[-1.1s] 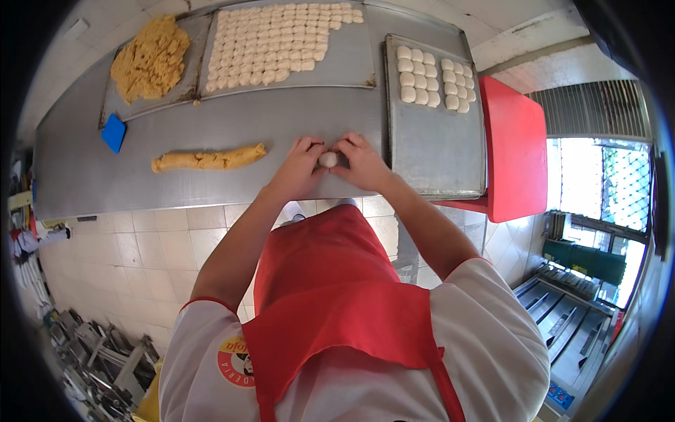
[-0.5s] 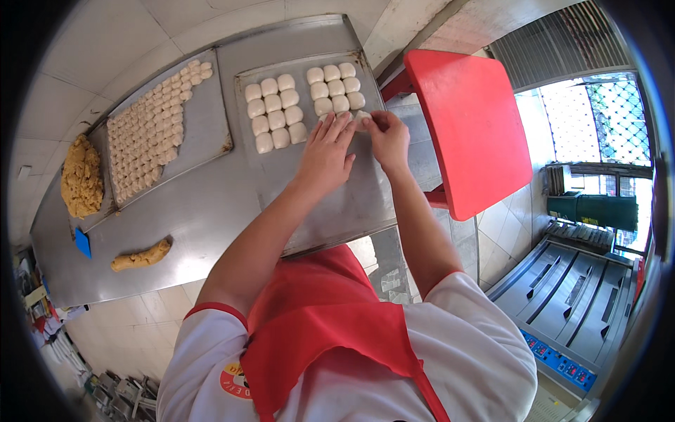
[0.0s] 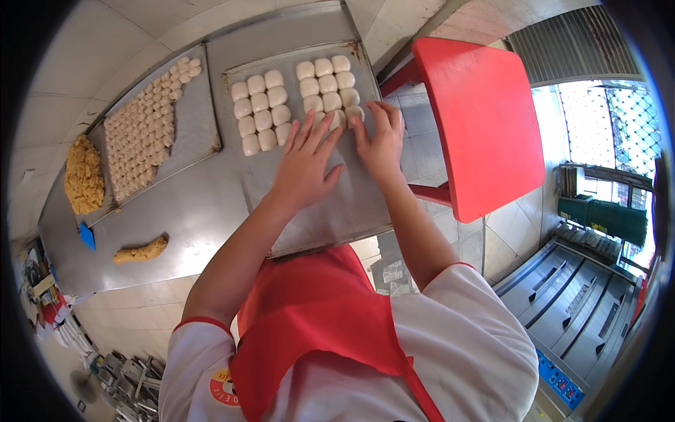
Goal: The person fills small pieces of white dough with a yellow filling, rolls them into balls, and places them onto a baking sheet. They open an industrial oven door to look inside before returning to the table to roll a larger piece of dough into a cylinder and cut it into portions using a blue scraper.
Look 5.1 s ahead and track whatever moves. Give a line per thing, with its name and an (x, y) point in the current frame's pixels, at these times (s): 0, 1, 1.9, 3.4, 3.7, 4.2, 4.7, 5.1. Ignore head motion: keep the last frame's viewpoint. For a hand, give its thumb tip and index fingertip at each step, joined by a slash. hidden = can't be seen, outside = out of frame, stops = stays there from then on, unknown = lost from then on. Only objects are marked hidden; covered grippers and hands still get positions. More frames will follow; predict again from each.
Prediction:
white dough piece: hidden hidden hidden (209, 222) (199, 233) (193, 235) (198, 233) (204, 219)
small piece of yellow filling: hidden (170, 233) hidden (209, 225) (201, 237) (194, 238) (196, 236) hidden
left hand: (336, 167)/(334, 128) (173, 243)/(163, 232) (149, 227)/(156, 206) (206, 228)/(204, 205) (199, 246)/(194, 220) (192, 240)/(195, 227) (196, 241)/(199, 226) (211, 240)/(195, 216)
right hand: (354, 123)/(366, 104) (166, 240)/(167, 226) (119, 210)/(109, 177) (212, 231)/(207, 218) (205, 241)/(205, 227) (197, 247)/(192, 232) (204, 240)/(201, 228) (209, 232)/(203, 214)

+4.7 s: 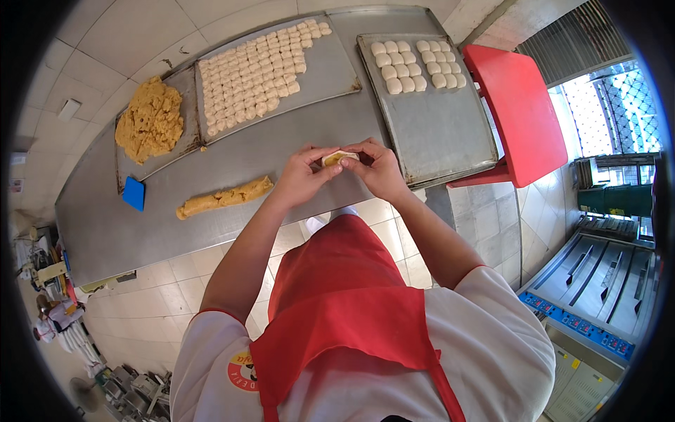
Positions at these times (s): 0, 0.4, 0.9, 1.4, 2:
white dough piece: (340, 156) (332, 154) (333, 155) (335, 156) (400, 108)
left hand: (337, 163)/(339, 151) (333, 180)/(327, 147) (293, 156)/(287, 140) (329, 163)/(326, 148) (396, 121)/(386, 108)
right hand: (346, 164)/(344, 150) (333, 169)/(331, 150) (311, 139)/(308, 121) (336, 164)/(338, 147) (402, 109)/(407, 106)

